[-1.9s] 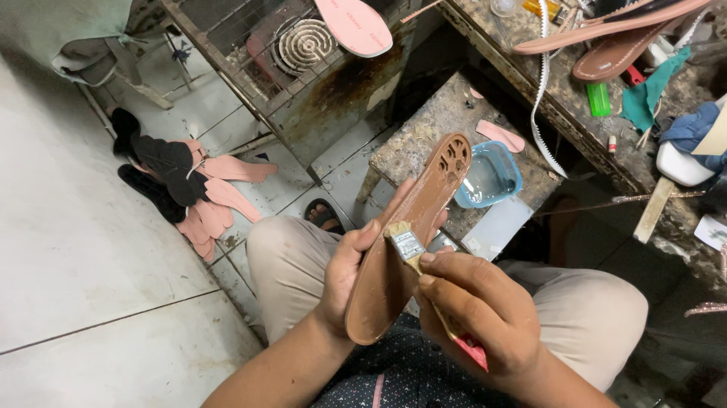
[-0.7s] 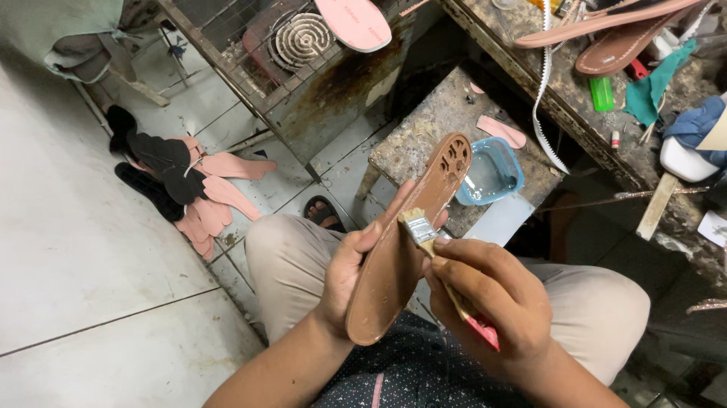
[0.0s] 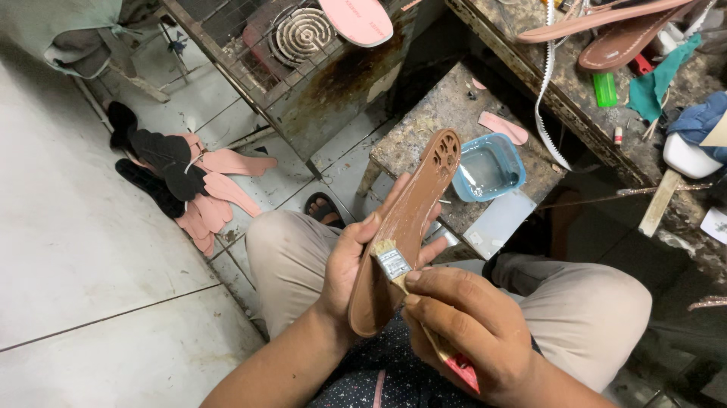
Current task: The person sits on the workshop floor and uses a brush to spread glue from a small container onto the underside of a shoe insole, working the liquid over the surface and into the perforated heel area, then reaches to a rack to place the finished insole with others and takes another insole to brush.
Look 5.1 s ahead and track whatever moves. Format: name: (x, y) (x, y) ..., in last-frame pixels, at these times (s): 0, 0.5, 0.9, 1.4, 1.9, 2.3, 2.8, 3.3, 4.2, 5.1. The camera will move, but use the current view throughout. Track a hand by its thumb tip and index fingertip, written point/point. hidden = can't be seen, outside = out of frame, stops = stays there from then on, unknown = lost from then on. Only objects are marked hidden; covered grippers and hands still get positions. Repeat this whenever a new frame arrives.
wooden brush with red handle tip: (424, 315) (428, 301) (535, 233) (500, 215) stops
brown insole with perforated heel: (402, 232) (403, 235) (381, 248) (362, 269) (407, 285) (468, 255) outside outside outside hidden
left hand: (371, 216)/(411, 178) (371, 215)/(411, 179) (352, 225)/(397, 191) (320, 246)/(378, 217) (358, 217)/(446, 246) (422, 210)/(509, 235) (473, 123)/(512, 165) (540, 94)/(557, 132) unknown
right hand: (405, 308)/(414, 295) (414, 317)/(421, 303) (523, 235)/(526, 221) (496, 211)/(520, 204) (490, 296)/(536, 216) (501, 343)/(558, 278) outside outside outside outside

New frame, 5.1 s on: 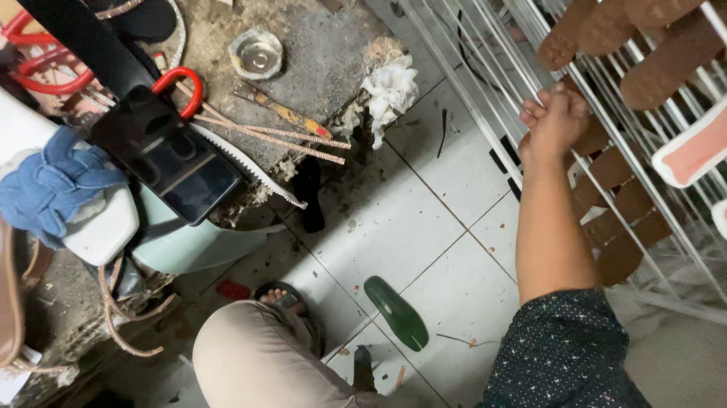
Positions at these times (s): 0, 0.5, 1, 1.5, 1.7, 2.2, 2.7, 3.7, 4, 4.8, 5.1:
brown insole with perforated heel: hidden (498, 105) outside outside outside outside outside outside outside outside outside
right hand: (563, 62)/(559, 70) (456, 124)/(454, 128) outside outside outside outside outside outside outside outside outside

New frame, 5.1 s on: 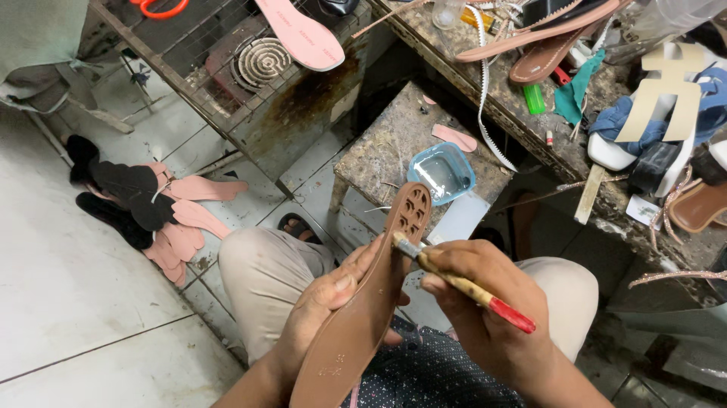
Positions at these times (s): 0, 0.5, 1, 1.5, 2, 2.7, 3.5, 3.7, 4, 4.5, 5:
wooden brush with red handle tip: (460, 281) (456, 278) (457, 287) (442, 291) (449, 297) (438, 302) (423, 316) (420, 321) (412, 327) (404, 339) (449, 293)
brown insole with perforated heel: (362, 304) (362, 304) (356, 305) (359, 304) (359, 300) (362, 301) (367, 292) (368, 288) (369, 285) (369, 276) (369, 270)
left hand: (346, 287)/(387, 243) (350, 285)/(390, 246) (339, 276)/(394, 242) (344, 277)/(393, 244) (345, 273)/(395, 239) (349, 269)/(398, 235) (347, 261)/(396, 222) (348, 259)/(390, 221) (340, 255)/(382, 221) (343, 243)/(382, 213) (341, 243)/(385, 214)
right hand: (427, 284)/(438, 260) (423, 279)/(435, 253) (430, 284)/(440, 258) (419, 288)/(425, 261) (425, 285)/(435, 261) (416, 292)/(421, 269) (402, 303)/(408, 281) (397, 307)/(402, 285) (391, 311)/(397, 292) (381, 327)/(385, 304) (412, 292)/(415, 272)

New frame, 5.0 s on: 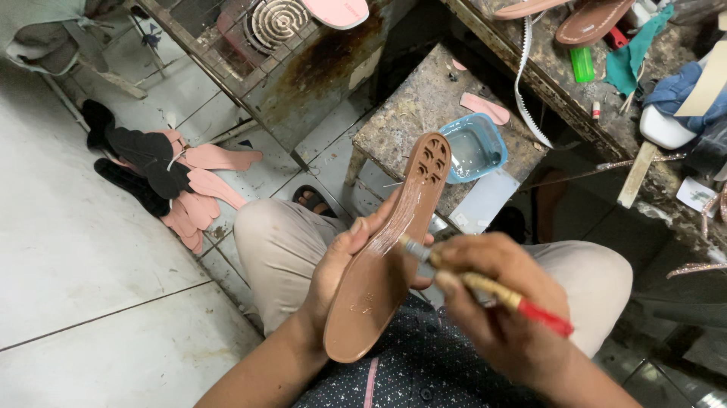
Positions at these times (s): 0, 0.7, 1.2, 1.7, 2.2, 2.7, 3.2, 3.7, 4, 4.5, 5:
wooden brush with red handle tip: (483, 284) (508, 148) (510, 149) (488, 238) (461, 270) (453, 283) (437, 304) (446, 300) (437, 312) (428, 324) (422, 335)
brown insole with perforated heel: (387, 249) (364, 230) (357, 215) (415, 197) (420, 207) (420, 213) (420, 214) (427, 222) stops
left hand: (359, 221)/(406, 191) (328, 218)/(377, 187) (311, 209)/(361, 181) (364, 197)/(412, 161) (376, 202)/(423, 170) (378, 200)/(430, 175) (376, 201)/(422, 179) (383, 203)/(433, 185) (384, 200)/(432, 183) (384, 199)/(433, 182) (390, 195)/(439, 187)
right hand: (435, 276)/(440, 256) (490, 156)/(502, 150) (494, 155)/(504, 143) (457, 243)/(465, 216) (425, 268)/(445, 243) (419, 276)/(436, 248) (409, 299)/(417, 266) (417, 289)/(430, 261) (407, 301)/(418, 273) (402, 317)/(407, 283) (400, 322)/(406, 294)

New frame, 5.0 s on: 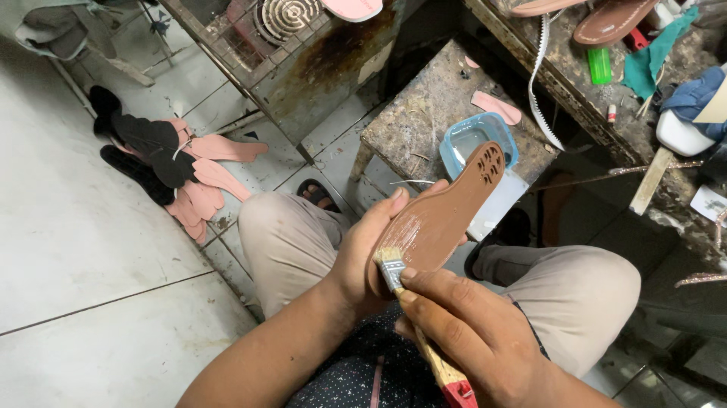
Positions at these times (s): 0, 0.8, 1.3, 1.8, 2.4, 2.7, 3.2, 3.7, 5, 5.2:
wooden brush with red handle tip: (425, 338) (429, 346) (460, 306) (478, 299) (459, 307) (451, 312) (466, 317) (484, 280) (545, 223) (482, 266)
brown insole with perforated heel: (435, 221) (447, 233) (443, 231) (431, 265) (417, 264) (414, 259) (418, 250) (419, 254) (443, 255) (430, 240)
left hand: (397, 193)/(447, 187) (402, 187)/(459, 212) (381, 235)/(414, 172) (381, 251)/(419, 183) (397, 271)/(421, 200) (396, 271)/(422, 200) (388, 269)/(413, 194) (392, 277)/(407, 191) (383, 227)/(409, 160) (393, 236)/(418, 166)
right hand: (403, 323)/(410, 295) (415, 346)/(416, 308) (435, 301)/(443, 261) (444, 291)/(456, 260) (430, 296)/(441, 264) (428, 299)/(433, 266) (433, 316)/(440, 286) (452, 290)/(455, 262) (515, 239)/(517, 210) (447, 260)/(473, 236)

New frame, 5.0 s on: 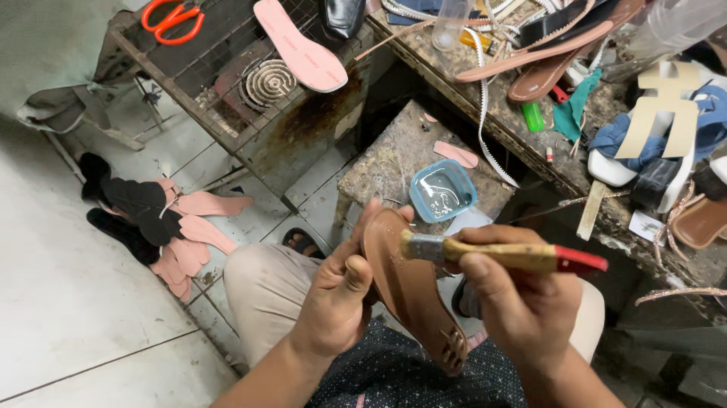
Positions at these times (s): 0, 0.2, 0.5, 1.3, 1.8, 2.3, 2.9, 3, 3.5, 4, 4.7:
wooden brush with red handle tip: (500, 252) (447, 294) (474, 276) (440, 300) (434, 287) (443, 246) (447, 243) (446, 241) (440, 249) (430, 260) (420, 265)
brown insole with perforated heel: (415, 288) (402, 275) (420, 300) (410, 296) (409, 293) (393, 291) (395, 294) (397, 294) (396, 296) (395, 299) (390, 291)
left hand: (358, 266)/(378, 204) (367, 273)/(387, 209) (366, 276)/(393, 213) (364, 268)/(395, 210) (356, 243)/(392, 190) (355, 201)/(397, 170) (357, 205)/(397, 178) (359, 208)/(399, 177) (362, 211)/(400, 186) (360, 208)/(397, 181) (361, 236)/(409, 237)
right hand: (477, 268)/(476, 242) (416, 291)/(435, 267) (434, 276)/(448, 247) (407, 299)/(422, 264) (404, 290)/(412, 253) (415, 245)/(426, 219) (420, 240)/(432, 216) (420, 238)/(432, 214) (414, 252)/(422, 226) (405, 262)/(413, 232) (399, 266)/(411, 239)

